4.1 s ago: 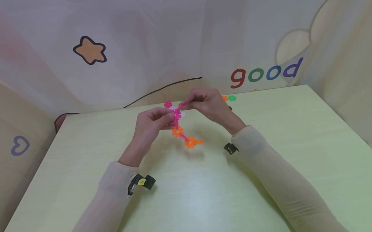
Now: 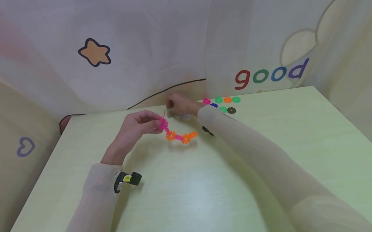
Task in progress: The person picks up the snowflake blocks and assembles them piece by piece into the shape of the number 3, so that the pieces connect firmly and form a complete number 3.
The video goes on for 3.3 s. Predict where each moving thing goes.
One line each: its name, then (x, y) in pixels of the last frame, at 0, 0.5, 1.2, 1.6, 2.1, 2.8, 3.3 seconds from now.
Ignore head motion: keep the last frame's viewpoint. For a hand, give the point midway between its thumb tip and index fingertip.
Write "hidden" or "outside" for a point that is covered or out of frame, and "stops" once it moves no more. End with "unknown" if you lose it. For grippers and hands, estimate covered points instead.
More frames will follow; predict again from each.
pink snowflake block: (164, 115) (167, 113) (173, 114) (174, 115) stops
green snowflake block: (169, 113) (174, 106) (180, 103) (181, 105) (179, 107) (178, 109) (179, 111)
left hand: (165, 120) (167, 118) (172, 117) stops
right hand: (171, 112) (176, 105) (185, 102) (185, 104) (184, 106) (182, 108) (183, 110)

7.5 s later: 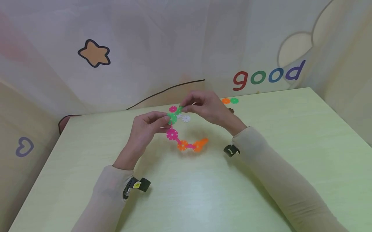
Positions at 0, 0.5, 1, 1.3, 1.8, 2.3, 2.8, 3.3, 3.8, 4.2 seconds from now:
green snowflake block: (178, 110) (178, 112) (178, 113) (178, 114) (177, 116) (173, 115) stops
white snowflake block: (186, 119) (186, 119) (186, 119) (186, 119) (186, 119) (186, 119) (186, 119) (186, 119) (186, 119) (179, 104)

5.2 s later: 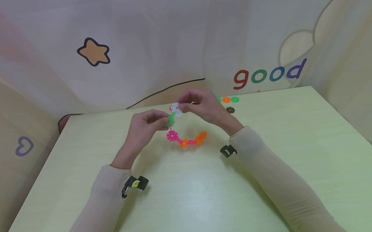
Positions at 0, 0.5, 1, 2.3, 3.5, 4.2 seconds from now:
green snowflake block: (170, 121) (169, 121) (169, 121) (167, 128) stops
green snowflake block: (173, 115) (171, 115) (171, 115) (166, 122) stops
white snowflake block: (176, 108) (174, 108) (174, 107) (168, 115) stops

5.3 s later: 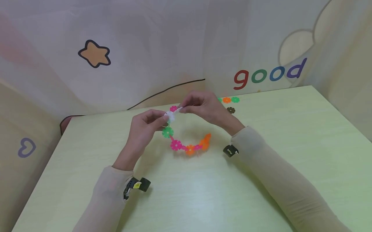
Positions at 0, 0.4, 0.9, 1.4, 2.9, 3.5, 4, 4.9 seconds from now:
pink and orange snowflake block chain: (189, 150) (190, 152) (189, 151) (195, 145) (191, 144) (191, 146) (190, 146) (192, 149)
white snowflake block: (178, 110) (177, 112) (176, 113) (175, 114) (171, 114) (171, 114) (173, 114) (177, 115)
pink snowflake block: (173, 109) (173, 109) (173, 109) (173, 109) (173, 109) (175, 109) (180, 103) (189, 100)
right hand: (183, 110) (182, 113) (181, 114) (179, 114) (177, 107) (177, 112) (183, 104) (194, 101)

